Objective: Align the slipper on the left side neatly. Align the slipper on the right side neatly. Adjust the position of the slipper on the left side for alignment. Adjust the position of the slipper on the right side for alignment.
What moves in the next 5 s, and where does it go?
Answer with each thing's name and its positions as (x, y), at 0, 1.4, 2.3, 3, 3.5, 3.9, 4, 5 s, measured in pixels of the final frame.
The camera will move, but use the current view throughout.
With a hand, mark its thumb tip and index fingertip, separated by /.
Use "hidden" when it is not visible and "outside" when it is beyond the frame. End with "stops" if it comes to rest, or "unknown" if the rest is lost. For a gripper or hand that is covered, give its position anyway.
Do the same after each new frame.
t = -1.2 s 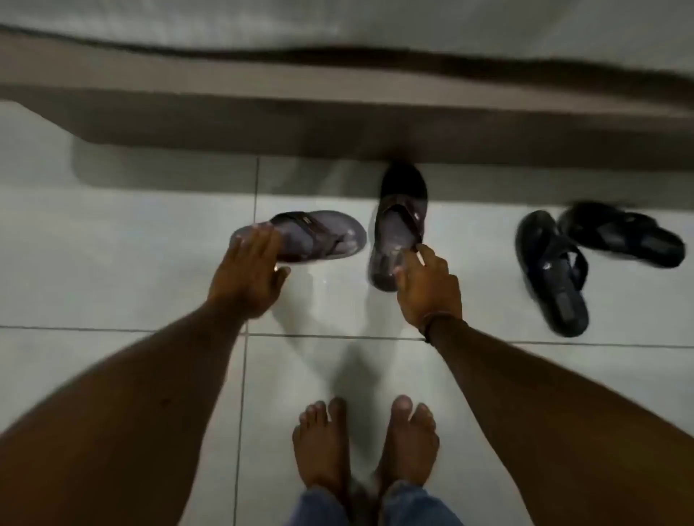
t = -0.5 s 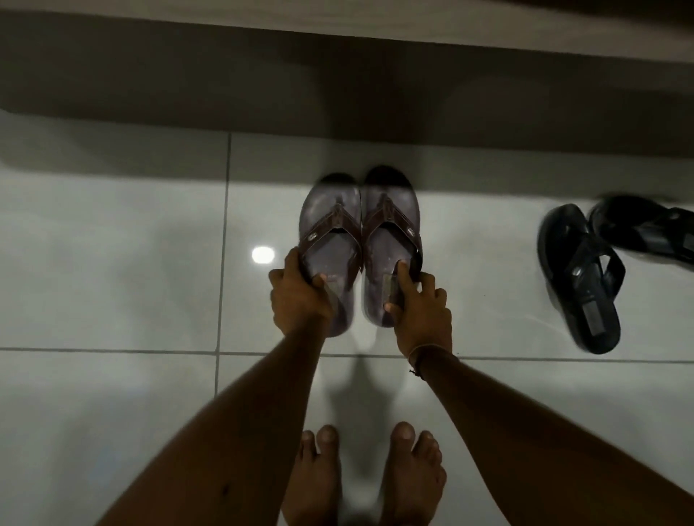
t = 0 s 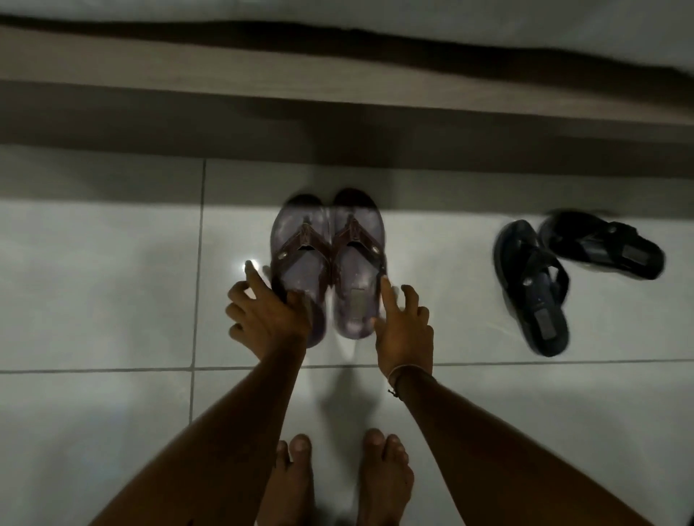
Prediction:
purple-brown flip-flop: (300, 268) (300, 268) (300, 268) (303, 274) (298, 286) stops
purple-brown flip-flop: (357, 264) (357, 264) (357, 264) (358, 269) (354, 283) stops
black flip-flop: (531, 287) (552, 263) (540, 267) stops
black flip-flop: (603, 244) (598, 257) (593, 264) stops
left hand: (301, 291)/(254, 268) (566, 295)/(543, 258) (403, 338)/(405, 327) (297, 326)/(284, 285) (294, 337)/(283, 297) (292, 338)/(278, 310) (326, 343)/(312, 313) (544, 319)/(540, 279)
right hand: (376, 320)/(389, 278) (579, 312)/(601, 277) (459, 314)/(461, 292) (362, 316)/(369, 281) (356, 329)/(365, 293) (382, 330)/(397, 299) (426, 335)/(445, 307) (596, 308)/(603, 280)

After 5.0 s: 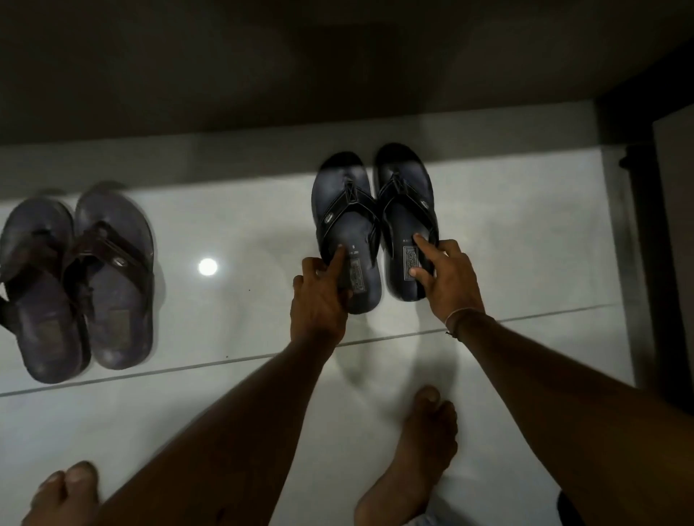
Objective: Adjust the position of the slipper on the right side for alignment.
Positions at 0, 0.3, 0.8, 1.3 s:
black flip-flop: (347, 232) (345, 254) stops
black flip-flop: (407, 221) (404, 243) (406, 255) (405, 250)
left hand: (348, 289)/(338, 244) (344, 313)/(334, 267) stops
right hand: (415, 268)/(422, 235) (415, 291)/(419, 257) (416, 301)/(420, 267) (415, 297)/(420, 262)

